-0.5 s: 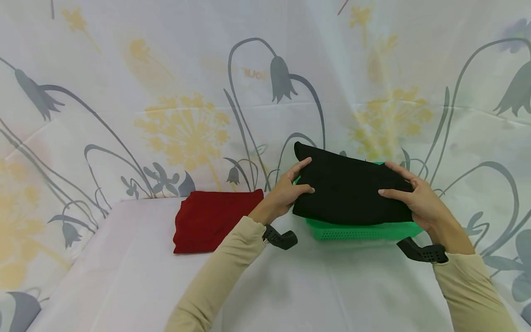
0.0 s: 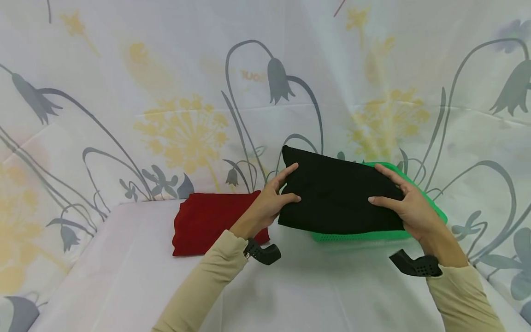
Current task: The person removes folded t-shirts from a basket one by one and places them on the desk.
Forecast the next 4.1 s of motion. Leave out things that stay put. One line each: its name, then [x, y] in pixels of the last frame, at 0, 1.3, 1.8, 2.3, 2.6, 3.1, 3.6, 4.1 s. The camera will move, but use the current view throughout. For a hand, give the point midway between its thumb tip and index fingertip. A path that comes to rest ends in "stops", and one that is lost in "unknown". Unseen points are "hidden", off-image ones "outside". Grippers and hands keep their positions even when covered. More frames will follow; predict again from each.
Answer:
folded black t-shirt: [339, 195] [287, 229] [266, 242] [242, 257] [232, 265] [221, 276] [217, 280] [216, 281]
left hand: [301, 180] [246, 217] [227, 233] [205, 247] [196, 255] [185, 268] [181, 272] [182, 270]
right hand: [374, 181] [327, 215] [307, 228] [284, 242] [274, 249] [262, 263] [260, 267] [260, 267]

